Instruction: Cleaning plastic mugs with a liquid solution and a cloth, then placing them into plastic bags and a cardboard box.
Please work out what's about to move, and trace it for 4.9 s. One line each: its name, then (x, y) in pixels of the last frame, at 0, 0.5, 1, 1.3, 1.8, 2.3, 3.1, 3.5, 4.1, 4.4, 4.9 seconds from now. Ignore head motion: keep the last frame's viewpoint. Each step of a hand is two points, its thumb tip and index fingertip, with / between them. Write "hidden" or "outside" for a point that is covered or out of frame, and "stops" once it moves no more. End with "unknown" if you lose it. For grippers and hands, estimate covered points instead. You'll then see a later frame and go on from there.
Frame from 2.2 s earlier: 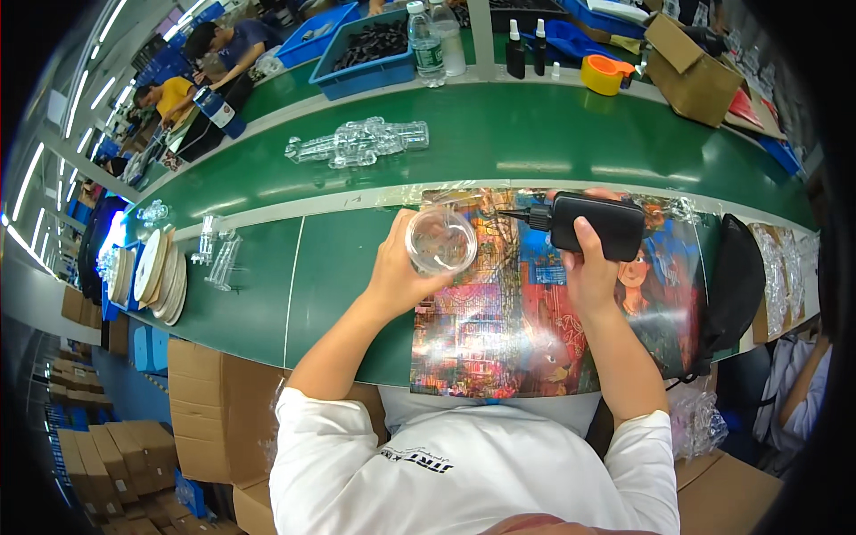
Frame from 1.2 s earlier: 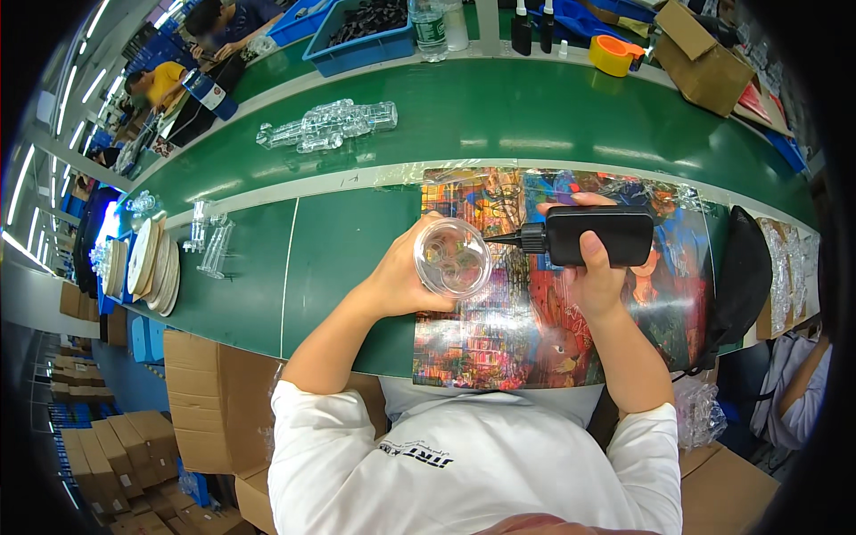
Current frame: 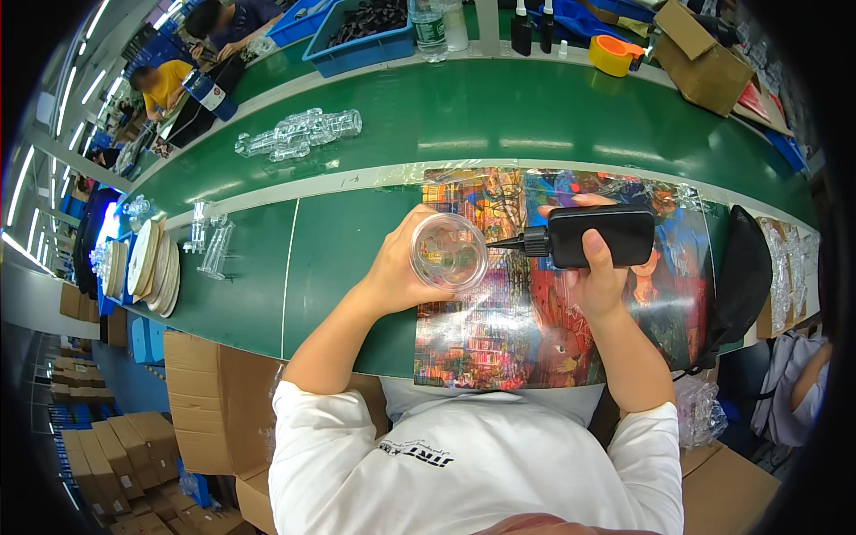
black squeeze bottle with nozzle: (593, 237) (592, 238) (592, 238) (592, 243) (591, 246) (590, 246) (584, 253) (584, 252) (587, 252) (586, 251) (580, 258)
clear plastic mug base with round rim: (448, 251) (444, 249) (445, 242) (446, 242) (446, 238) (454, 230) (449, 232) (447, 232) (447, 231) (446, 231) (442, 239)
left hand: (460, 287)/(452, 227) (455, 276)/(447, 227) (461, 274)/(447, 218) (457, 275)/(445, 211) (460, 269)/(446, 208) (449, 263)/(441, 201) (460, 255)/(440, 189) (460, 260)/(436, 187) (457, 259)/(433, 190) (458, 259)/(434, 197) (462, 254)/(433, 211)
right hand: (592, 231)/(575, 198) (591, 231)/(573, 199) (589, 232)/(575, 198) (585, 238)/(576, 203) (581, 244)/(574, 207) (582, 241)/(576, 206) (572, 251)/(567, 218) (574, 250)/(567, 217) (577, 247)/(571, 211) (577, 247)/(571, 211) (571, 256)/(567, 218)

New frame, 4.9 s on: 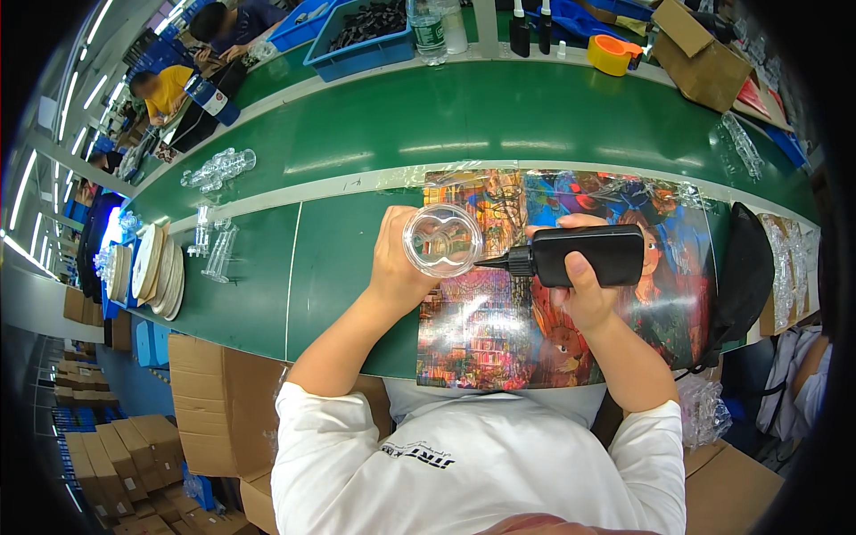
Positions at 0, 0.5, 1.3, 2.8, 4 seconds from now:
black squeeze bottle with nozzle: (579, 257) (571, 263) (564, 221) (577, 207) (614, 226)
clear plastic mug base with round rim: (443, 241) (447, 240) (430, 223) (354, 189) (354, 189)
clear plastic mug base with round rim: (219, 253) (219, 253) (219, 253) (215, 245) (432, 307)
left hand: (462, 255)/(433, 213) (469, 252)/(432, 222) (455, 234)/(417, 203) (233, 247)/(205, 236) (437, 312)/(474, 222)
right hand: (569, 255)/(566, 217) (560, 263)/(553, 226) (578, 205)/(550, 189) (587, 191)/(564, 174) (624, 211)/(607, 181)

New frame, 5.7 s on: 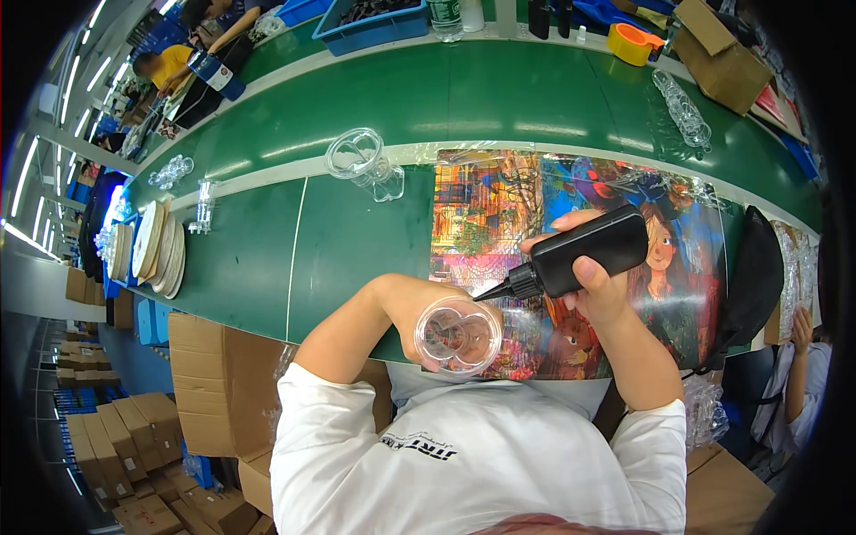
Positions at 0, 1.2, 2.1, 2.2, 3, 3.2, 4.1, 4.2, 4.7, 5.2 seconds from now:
black squeeze bottle with nozzle: hidden (582, 252) (604, 242) (606, 243) (619, 241) (619, 242) (599, 272) (599, 271) (597, 259) (563, 203)
clear plastic mug base with round rim: (457, 336) (448, 328) (445, 272) (446, 267) (461, 224) (458, 223) (463, 223) (466, 223) (471, 227) (450, 214)
left hand: (420, 378)/(485, 353) (422, 368)/(460, 347) (447, 325)/(481, 264) (453, 316)/(478, 256) (478, 270)/(463, 193) (485, 266)/(450, 196) (484, 245)/(440, 206) (485, 248)/(441, 206) (490, 256)/(447, 208) (475, 257)/(452, 176)

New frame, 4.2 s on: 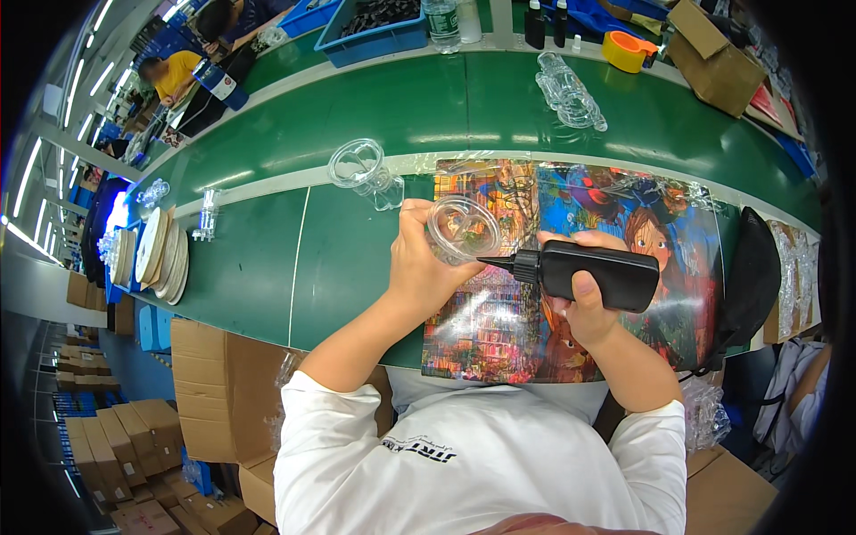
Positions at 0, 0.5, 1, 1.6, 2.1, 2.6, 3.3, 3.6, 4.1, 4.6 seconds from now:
black squeeze bottle with nozzle: (591, 274) (589, 263) (556, 210) (499, 237) stops
clear plastic mug base with round rim: (463, 231) (468, 236) (447, 222) (580, 186) (618, 169) (608, 171) (550, 238) (552, 237) stops
clear plastic nutcracker-shaped mug body: (568, 94) (568, 94) (568, 94) (568, 94) (489, 97) (525, 31) (530, 78) (549, 78) stops
left hand: (482, 256)/(438, 215) (487, 263)/(444, 217) (472, 263)/(449, 186) (584, 213)/(587, 143) (495, 76)/(464, 74) (526, 18)/(503, 28) (543, 68)/(499, 31) (579, 93)/(525, 44) (584, 95)/(530, 47) (587, 100)/(533, 49)
right hand: (577, 277)/(579, 230) (583, 264)/(577, 216) (553, 202)/(557, 164) (551, 214)/(562, 167) (583, 180)/(614, 155) (572, 195)/(603, 157) (541, 245)/(523, 209) (542, 240)/(527, 207) (544, 239)/(533, 204) (542, 239)/(534, 202)

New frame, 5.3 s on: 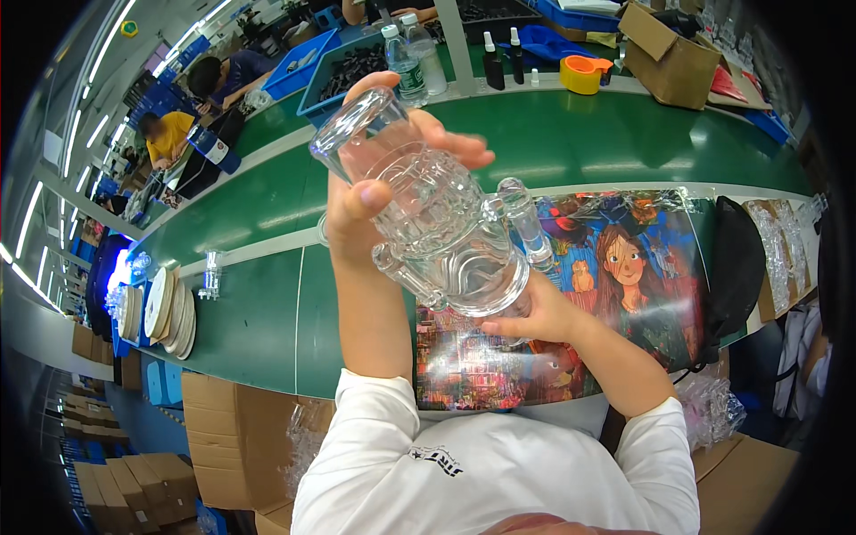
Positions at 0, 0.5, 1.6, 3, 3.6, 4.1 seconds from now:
clear plastic mug base with round rim: (500, 298) (505, 313) (416, 133) hidden hidden hidden
clear plastic nutcracker-shaped mug body: (431, 211) (432, 226) (506, 80) (426, 141) stops
left hand: (364, 193)/(395, 73) (384, 210)/(380, 75) (575, 87)/(552, 27) (256, 429)/(254, 427) (319, 495)/(319, 499) (325, 486)/(310, 490)
right hand: (487, 330)/(472, 290) (495, 352)/(480, 293) (576, 211)/(590, 187) (640, 490)/(593, 388) (544, 378)/(475, 308) (414, 396)/(367, 332)

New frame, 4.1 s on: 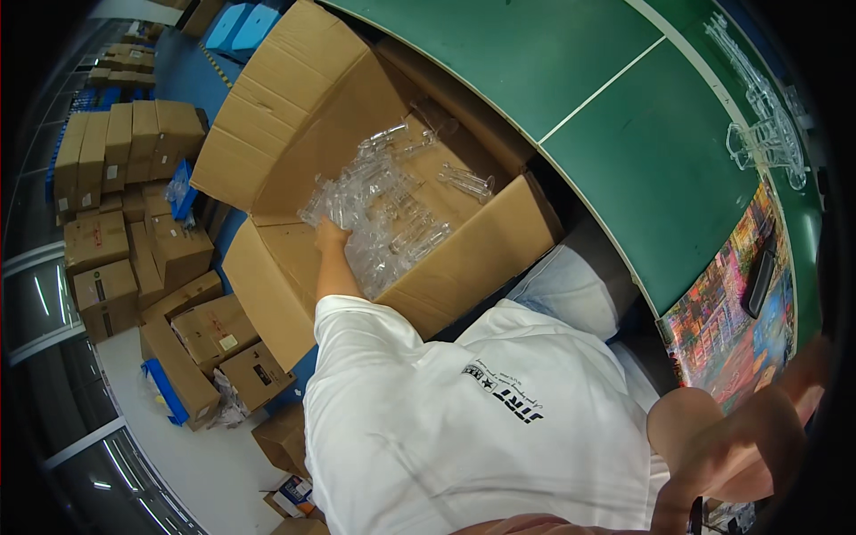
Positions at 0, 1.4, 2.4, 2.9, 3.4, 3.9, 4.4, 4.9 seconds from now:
clear plastic mug base with round rim: (336, 209) outside outside hidden hidden hidden hidden hidden
crumpled clear plastic bags: (370, 210) (370, 210) (370, 210) (355, 211) (359, 215) (354, 213) (371, 205) (359, 159)
left hand: (348, 227)/(327, 220) outside (337, 165)/(335, 169) (356, 239)/(342, 232) (339, 178)/(340, 182) (359, 225)/(357, 224) (366, 192)/(360, 193) (314, 139)/(316, 139)
right hand: (787, 421)/(812, 330) (760, 404)/(776, 362) (747, 356)/(757, 333) (741, 339)/(746, 326) stops

